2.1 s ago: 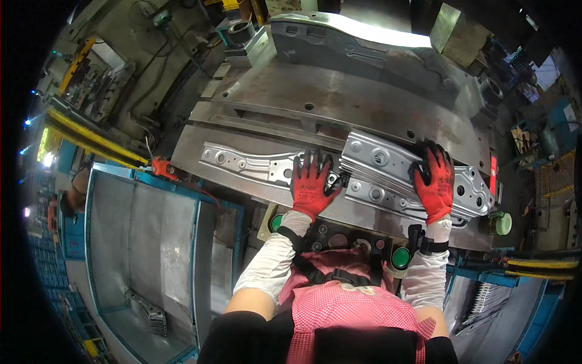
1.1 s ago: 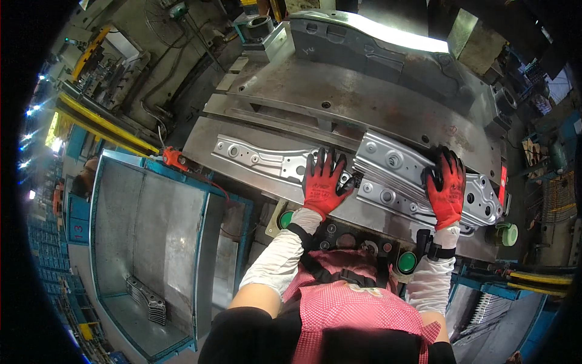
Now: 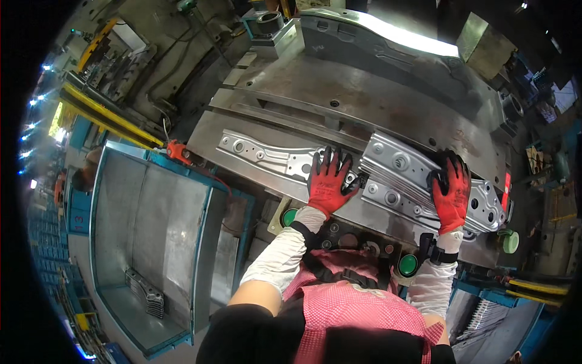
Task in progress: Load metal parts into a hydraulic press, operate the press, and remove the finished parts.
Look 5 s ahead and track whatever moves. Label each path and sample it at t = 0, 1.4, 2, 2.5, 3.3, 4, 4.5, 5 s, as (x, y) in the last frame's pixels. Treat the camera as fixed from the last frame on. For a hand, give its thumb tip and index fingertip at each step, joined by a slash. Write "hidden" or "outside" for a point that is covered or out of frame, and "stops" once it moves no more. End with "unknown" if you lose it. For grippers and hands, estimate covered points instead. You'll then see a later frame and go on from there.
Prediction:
stamped silver metal bracket: (434, 181) (434, 181) (434, 181) (434, 181) (434, 182) (402, 60) (396, 60) (396, 60)

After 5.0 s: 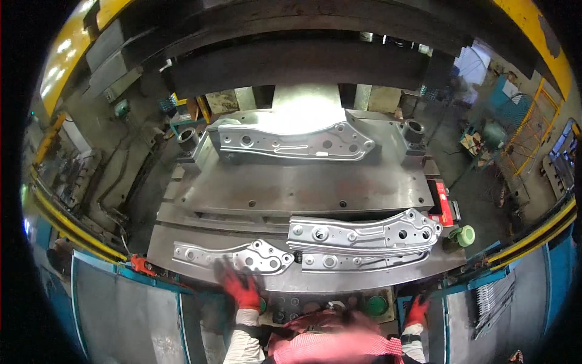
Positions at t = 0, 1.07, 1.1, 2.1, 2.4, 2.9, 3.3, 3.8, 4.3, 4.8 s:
stamped silver metal bracket: (296, 144) (296, 144) (296, 144) (296, 144) (296, 144) (296, 144) (298, 143) (227, 223) (237, 255) (234, 255)
left hand: (247, 270)/(225, 258) (262, 302)/(244, 287) (263, 302)/(245, 287) (258, 298)/(243, 283) (217, 289)/(202, 283) (276, 188)/(271, 156) (305, 139)/(313, 126) (221, 217)/(225, 204) (235, 251)/(237, 233) (271, 274)/(272, 261)
right hand: (417, 295)/(429, 294) (375, 309)/(396, 294) (375, 309)/(396, 295) (377, 307)/(393, 294) (423, 289)/(445, 280) (360, 240)/(367, 216) (359, 240)/(365, 217) (364, 238)/(368, 215) (365, 236)/(369, 213) (368, 254)/(364, 215)

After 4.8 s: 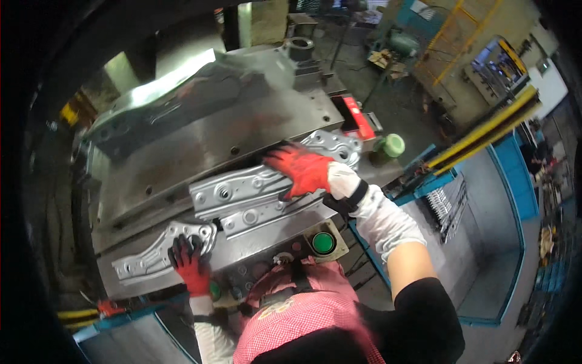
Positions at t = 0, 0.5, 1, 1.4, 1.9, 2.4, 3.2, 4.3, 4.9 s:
stamped silver metal bracket: (275, 177) (272, 174) (181, 101) (179, 105) stops
left hand: (204, 256)/(198, 243) (194, 257)/(169, 244) (186, 245)/(161, 237) (182, 246)/(160, 236) (184, 247)/(158, 239) (174, 270)/(151, 273) (199, 279)/(194, 282) stops
right hand: (285, 197)/(265, 157) (287, 198)/(261, 157) (183, 124)/(161, 90) (177, 133)/(158, 99) (349, 193)/(372, 174) (331, 232)/(338, 220) stops

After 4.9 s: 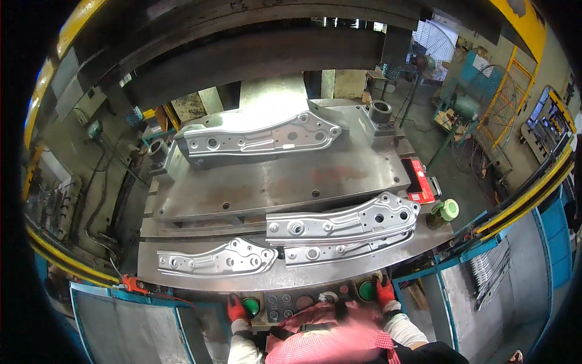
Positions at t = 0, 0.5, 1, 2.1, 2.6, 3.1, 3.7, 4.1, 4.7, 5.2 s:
left hand: (237, 295)/(229, 295) (237, 295)/(228, 295) (253, 304)/(234, 290) (250, 304)/(231, 288) (236, 296)/(228, 292) (231, 294)/(229, 292) (232, 298)/(229, 291) (236, 296)/(228, 293) (232, 294)/(230, 295) (228, 297)/(223, 294)
right hand: (375, 279)/(385, 275) (374, 280)/(387, 275) (369, 291)/(387, 275) (366, 289)/(379, 273) (376, 285)/(383, 277) (376, 284)/(381, 278) (375, 283)/(381, 277) (377, 282)/(383, 275) (379, 285)/(382, 277) (377, 289)/(382, 277)

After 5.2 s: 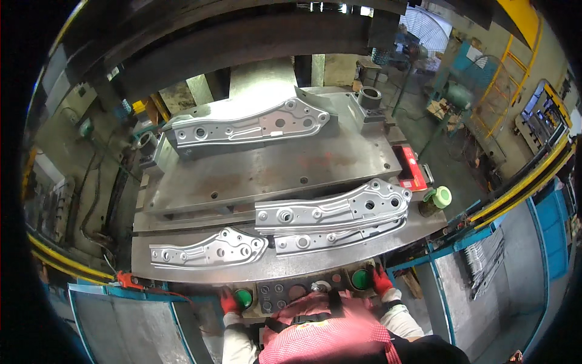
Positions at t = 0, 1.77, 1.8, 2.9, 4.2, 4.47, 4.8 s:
stamped silver metal bracket: (252, 126) (201, 246) (203, 248) (199, 250) (186, 248) stops
stamped silver metal bracket: (333, 209) (333, 209) (333, 209) (333, 209) (332, 210) (275, 153) (254, 132)
left hand: (222, 290)/(218, 287) (187, 240)/(189, 226) (189, 241)/(191, 228) (260, 257)/(244, 242) (239, 257)/(216, 241) stops
right hand: (371, 278)/(376, 266) (336, 213)/(339, 190) (336, 213)/(339, 190) (342, 208)/(343, 187) (345, 225)/(326, 191) (289, 172)/(274, 133) (256, 150)/(242, 115)

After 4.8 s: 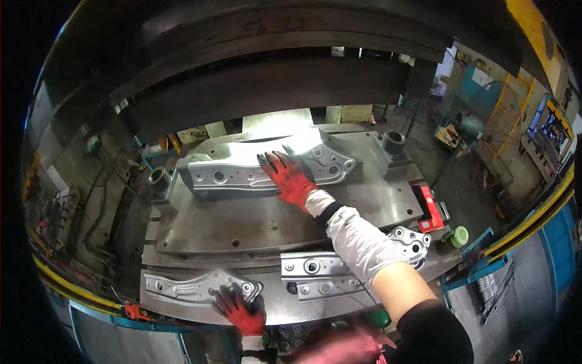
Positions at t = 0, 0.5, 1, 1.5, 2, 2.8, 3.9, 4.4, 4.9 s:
left hand: (259, 299)/(234, 285) (257, 298)/(230, 283) (259, 299)/(229, 284) (244, 329)/(229, 329) (245, 321)/(236, 319) (244, 321)/(236, 319) (242, 322)/(233, 318) (248, 325)/(234, 317) (256, 331)/(235, 316)
right hand: (276, 192)/(262, 157) (321, 261)/(316, 229) (400, 306)/(410, 300) (378, 308)/(391, 292) (378, 306)/(391, 292) (377, 306)/(392, 292) (377, 307)/(391, 295) (377, 312)/(393, 295) (374, 317)/(392, 297)

